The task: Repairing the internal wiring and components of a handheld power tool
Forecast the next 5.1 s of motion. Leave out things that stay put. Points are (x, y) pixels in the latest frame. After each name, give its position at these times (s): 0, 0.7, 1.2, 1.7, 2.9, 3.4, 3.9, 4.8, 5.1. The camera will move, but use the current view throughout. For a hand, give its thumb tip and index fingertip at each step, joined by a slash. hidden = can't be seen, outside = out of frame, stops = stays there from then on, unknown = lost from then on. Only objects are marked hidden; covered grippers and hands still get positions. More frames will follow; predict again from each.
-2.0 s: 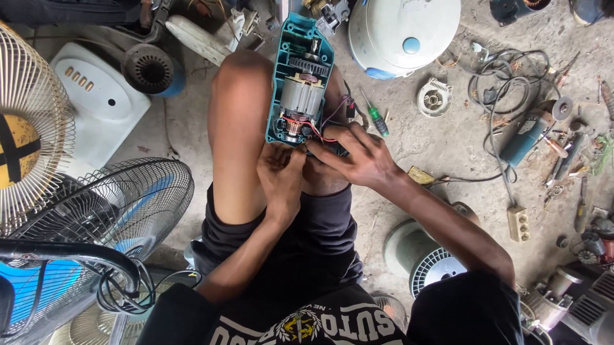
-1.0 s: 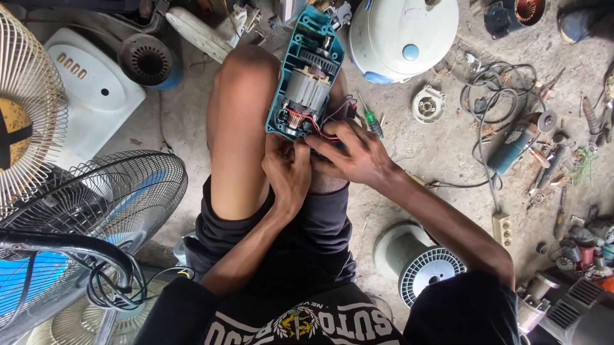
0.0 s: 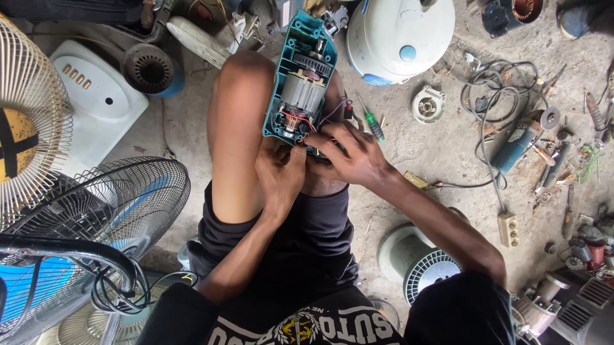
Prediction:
open teal power drill with exposed motor and wires: (301, 91) (304, 95) (298, 91) (301, 91) (304, 90) (313, 92) (302, 104) (265, 128) (259, 129)
left hand: (299, 143)/(296, 138) (298, 150)/(296, 144) (290, 146)/(291, 143) (294, 143)/(291, 149) (292, 148)/(291, 133) (297, 136)/(290, 123) (285, 165)/(278, 114) (285, 160)/(270, 92) (277, 157)/(267, 105)
right hand: (303, 155)/(307, 138) (309, 160)/(317, 141) (308, 161)/(304, 148) (302, 161)/(298, 147) (306, 162)/(309, 141) (301, 161)/(303, 146) (279, 169)/(293, 138) (281, 108)/(263, 118) (257, 104)/(247, 107)

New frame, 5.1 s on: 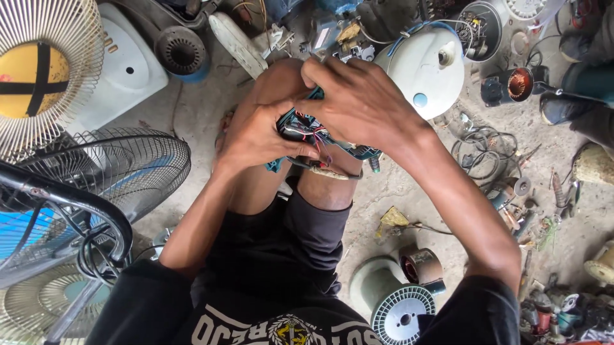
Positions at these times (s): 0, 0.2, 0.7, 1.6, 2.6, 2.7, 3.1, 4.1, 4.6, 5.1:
open teal power drill with exposed motor and wires: (307, 127) (304, 123) (305, 124) (321, 115) (339, 129) (339, 130) (354, 138) (359, 143) (347, 133) (337, 130)
left hand: (315, 155)/(316, 108) (315, 156)/(312, 94) (318, 155)/(314, 110) (303, 124)/(309, 97) (325, 128)/(318, 115) (330, 125)/(322, 113) (342, 144)/(337, 124) (323, 141)/(323, 109) (316, 179)/(322, 139) (303, 139)/(306, 138)
right hand: (315, 104)/(304, 105) (319, 102)/(302, 106) (322, 105)/(314, 107) (342, 125)/(335, 98) (351, 136)/(360, 102) (353, 137)/(360, 103) (359, 165)/(360, 161) (369, 183)/(373, 171) (353, 170)/(348, 161) (309, 195)/(309, 194)

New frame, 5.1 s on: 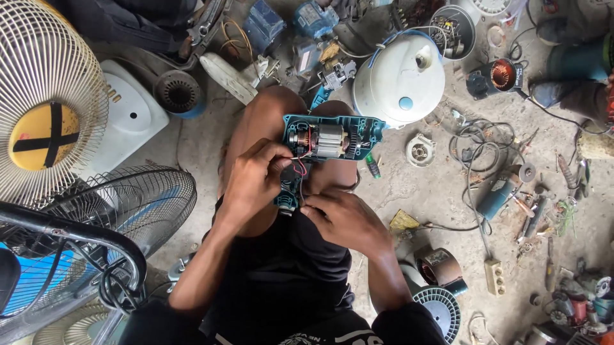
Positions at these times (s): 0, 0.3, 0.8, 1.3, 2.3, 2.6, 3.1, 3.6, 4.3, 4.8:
open teal power drill with exposed motor and wires: (321, 146) (322, 146) (316, 143) (319, 144) (325, 145) (330, 147) (335, 149) (332, 147) stops
left hand: (292, 158)/(295, 156) (290, 159)/(290, 153) (284, 169)/(291, 157) (286, 161)/(290, 159) (303, 167)/(298, 165) (310, 159)/(294, 172) (304, 177)/(303, 166) (295, 162)/(299, 157) (296, 169)/(300, 172) (297, 174)/(300, 165)
right hand: (303, 209)/(303, 207) (272, 208)/(280, 204) (326, 176)/(324, 168) (314, 183)/(327, 204) (321, 166)/(322, 187) (312, 172)/(317, 174) (320, 173)/(318, 166) (315, 174)/(317, 162) (315, 165)/(319, 172) (312, 164)/(314, 168)

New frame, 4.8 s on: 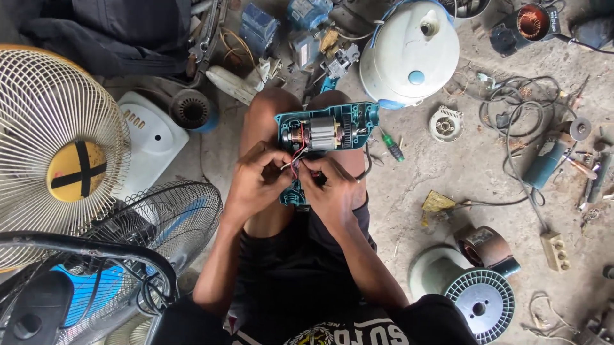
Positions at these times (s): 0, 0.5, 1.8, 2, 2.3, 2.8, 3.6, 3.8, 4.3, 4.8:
left hand: (290, 173)/(290, 164) (283, 163)/(292, 162) (272, 145)/(267, 138) (274, 141)/(264, 142) (272, 137)/(256, 144) (278, 155)/(277, 143) (275, 170)/(270, 156) (273, 167)/(271, 156) (274, 161)/(269, 147) (284, 155)/(284, 153)
right hand: (300, 162)/(303, 165) (309, 178)/(311, 161) (291, 172)/(284, 167) (295, 173)/(286, 169) (290, 172)/(283, 167) (286, 164)/(291, 173) (281, 163)/(295, 176) (280, 162)/(293, 171) (276, 168)/(290, 166) (282, 167)/(295, 166)

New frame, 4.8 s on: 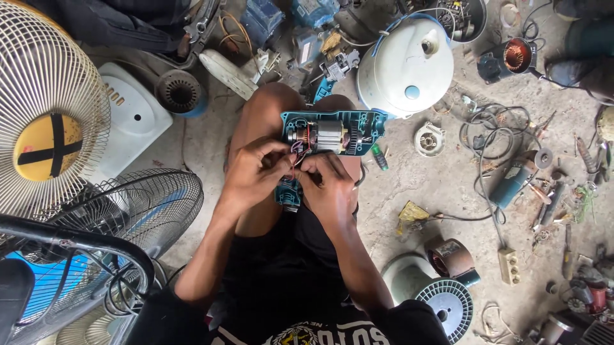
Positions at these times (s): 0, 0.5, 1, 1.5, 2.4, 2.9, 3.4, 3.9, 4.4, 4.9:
open teal power drill with exposed motor and wires: (323, 140) (322, 138) (323, 140) (306, 139) (290, 151) (296, 151) (294, 150) (299, 150) (305, 147) (307, 151)
left hand: (294, 154)/(293, 152) (273, 142)/(276, 143) (261, 123)/(266, 124) (262, 139)/(243, 140) (257, 134)/(241, 118) (266, 149)/(257, 120) (275, 141)/(263, 127) (275, 151)/(279, 147) (280, 177)/(284, 154) (282, 166)/(287, 151)
right hand: (289, 166)/(304, 167) (289, 165)/(300, 163) (297, 170)/(292, 171) (309, 153)/(302, 148) (278, 154)/(268, 116) (287, 156)/(273, 123) (282, 143)/(273, 132) (287, 121)/(272, 114) (291, 118)/(276, 111) (300, 124)/(287, 118)

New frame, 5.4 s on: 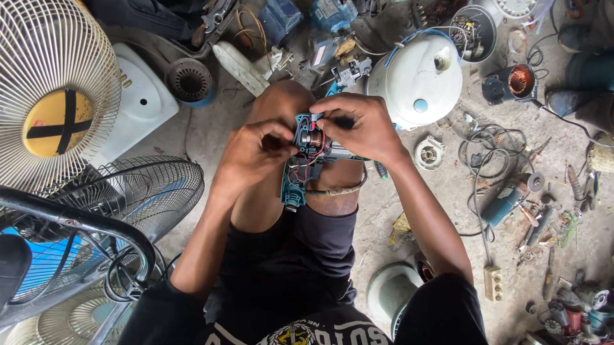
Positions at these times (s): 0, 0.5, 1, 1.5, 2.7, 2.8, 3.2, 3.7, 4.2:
open teal power drill with exposed motor and wires: (319, 150) (322, 151) (318, 155) (351, 156) (357, 155) (349, 150) (335, 149) (323, 148) (316, 150)
left hand: (296, 151)/(295, 137) (297, 147)/(297, 129) (290, 149)/(300, 126) (315, 146)/(318, 110) (325, 152)/(347, 112) (325, 145)/(350, 106) (322, 136)/(337, 104) (316, 124)/(330, 104) (312, 127)/(316, 106)
right hand: (320, 124)/(313, 111) (323, 128)/(312, 112) (318, 129)/(311, 115) (361, 140)/(361, 130) (372, 140)/(375, 124) (366, 132)/(371, 116) (344, 129)/(344, 113) (330, 130)/(339, 114) (322, 129)/(332, 123)

